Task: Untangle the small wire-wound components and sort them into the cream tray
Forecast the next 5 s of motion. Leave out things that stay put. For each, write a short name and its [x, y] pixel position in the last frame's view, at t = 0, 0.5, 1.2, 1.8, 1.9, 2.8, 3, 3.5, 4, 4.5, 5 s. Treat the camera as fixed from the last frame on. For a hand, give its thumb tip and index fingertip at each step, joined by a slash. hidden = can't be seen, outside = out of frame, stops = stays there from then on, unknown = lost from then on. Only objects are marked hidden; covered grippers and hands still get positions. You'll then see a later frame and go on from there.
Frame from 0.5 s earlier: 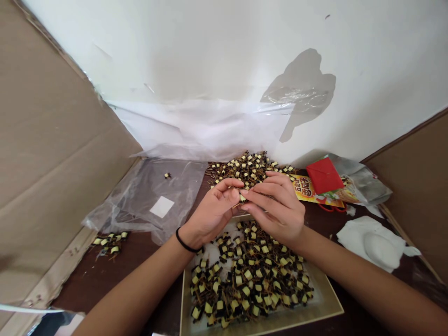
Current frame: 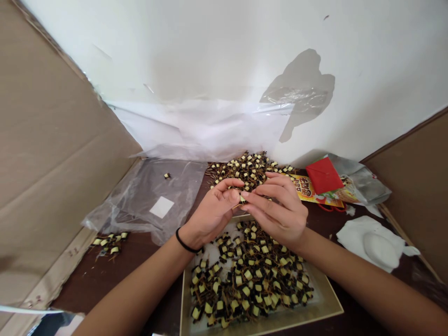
left hand: [243, 195]/[241, 185] [243, 196]/[241, 184] [244, 196]/[242, 184] [242, 190]/[238, 179] [242, 191]/[240, 179] [241, 193]/[237, 177] [242, 191]/[239, 176] [241, 188]/[239, 177] stops
right hand: [245, 205]/[239, 198] [243, 203]/[241, 199] [243, 205]/[240, 199] [243, 200]/[240, 192] [245, 199]/[244, 188] [246, 199]/[245, 197] [247, 199]/[245, 194] [255, 194]/[250, 182] [251, 186]/[247, 190] [250, 188]/[251, 194] [251, 187]/[254, 199]

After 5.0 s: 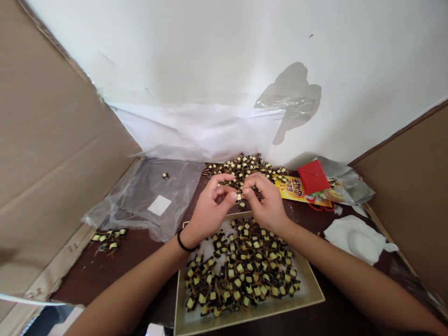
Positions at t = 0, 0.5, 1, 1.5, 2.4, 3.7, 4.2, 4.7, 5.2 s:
small yellow and black wire-wound component: [239, 197] [240, 195] [233, 184] [233, 191] [239, 198] [240, 187] [236, 190] stops
left hand: [243, 192]/[234, 180] [242, 193]/[232, 178] [235, 188]/[221, 171] [234, 190]/[221, 175] [239, 196]/[229, 185] [233, 192]/[227, 173] [236, 191]/[230, 182] [234, 190]/[231, 182] [231, 185]/[232, 189]
right hand: [244, 186]/[246, 197] [249, 183]/[247, 187] [236, 196]/[239, 198] [242, 194]/[239, 202] [243, 193]/[241, 201] [241, 187]/[239, 192] [238, 190]/[235, 192] [235, 193]/[234, 193] [237, 187]/[237, 193]

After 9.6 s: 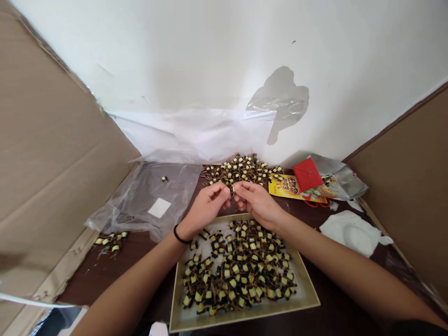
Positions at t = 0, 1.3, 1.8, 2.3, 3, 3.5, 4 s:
small yellow and black wire-wound component: [233, 189] [231, 188] [232, 188] [219, 183] [220, 188] stops
left hand: [232, 189]/[228, 202] [228, 184]/[226, 200] [234, 195]/[231, 180] [219, 183]/[225, 186] [221, 192]/[225, 191] [219, 191]/[223, 185] [218, 192]/[225, 192]
right hand: [232, 186]/[235, 194] [231, 187]/[233, 191] [232, 185]/[235, 193] [229, 190]/[226, 202] [223, 200]/[226, 212] [236, 193]/[246, 218] [225, 205]/[237, 221]

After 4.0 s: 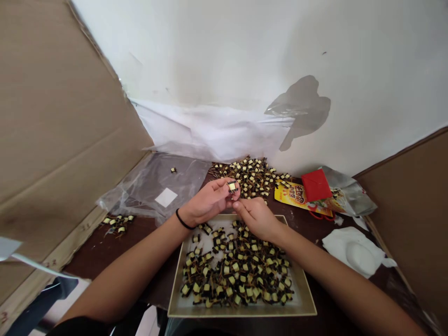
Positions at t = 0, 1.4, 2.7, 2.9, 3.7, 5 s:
small yellow and black wire-wound component: [232, 187] [231, 187] hidden hidden [172, 165] [172, 165]
small yellow and black wire-wound component: hidden hidden [233, 200] [233, 200] [233, 200] [240, 193]
left hand: [232, 188]/[236, 190] [232, 191]/[237, 193] [165, 164]/[161, 165] [173, 161]/[164, 153] [221, 190]/[222, 192] [222, 192]/[224, 195]
right hand: [234, 203]/[243, 220] [236, 193]/[242, 215] [243, 193]/[238, 178] [244, 193]/[236, 191] [238, 202]/[230, 196] [241, 192]/[238, 184]

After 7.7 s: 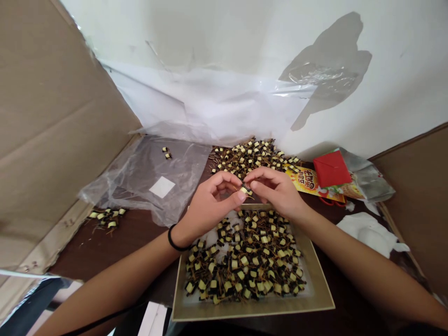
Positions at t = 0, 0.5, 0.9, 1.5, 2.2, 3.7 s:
left hand: [249, 194]/[240, 187] [250, 198]/[243, 186] [249, 198]/[245, 186] [250, 201]/[245, 185] [250, 202]/[249, 185] [245, 188]/[241, 183]
right hand: [247, 184]/[244, 183] [246, 187]/[247, 184] [248, 187]/[247, 181] [250, 184]/[248, 176] [251, 182]/[248, 175] [257, 182]/[249, 186]

